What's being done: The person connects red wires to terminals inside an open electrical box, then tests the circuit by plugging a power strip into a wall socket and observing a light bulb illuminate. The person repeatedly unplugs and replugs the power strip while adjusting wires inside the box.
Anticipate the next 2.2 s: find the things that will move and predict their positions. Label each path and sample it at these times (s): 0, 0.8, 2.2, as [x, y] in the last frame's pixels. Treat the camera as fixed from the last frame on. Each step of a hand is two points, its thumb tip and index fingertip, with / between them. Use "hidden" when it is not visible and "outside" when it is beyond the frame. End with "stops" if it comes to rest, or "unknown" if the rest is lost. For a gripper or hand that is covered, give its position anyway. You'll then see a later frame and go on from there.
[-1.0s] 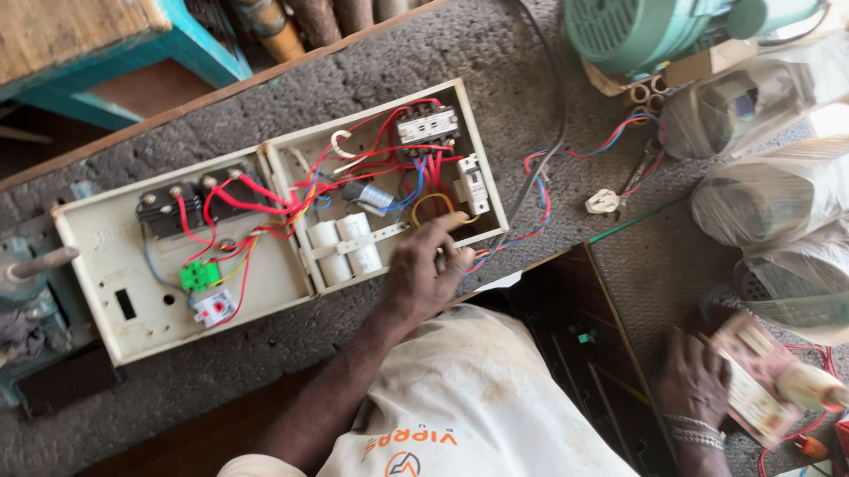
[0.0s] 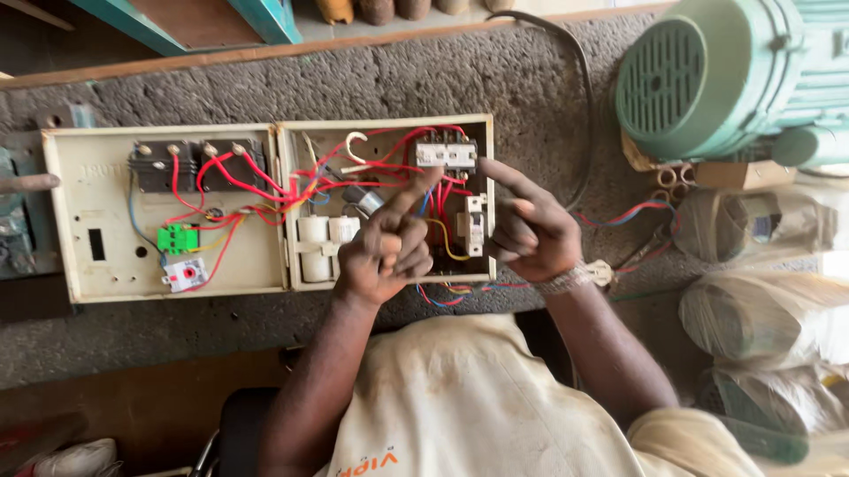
left hand: [394, 246]/[433, 175] [413, 224]/[398, 177] [424, 239]/[416, 202]
right hand: [524, 204]/[486, 167] [503, 225]/[507, 219] [506, 243]/[508, 237]

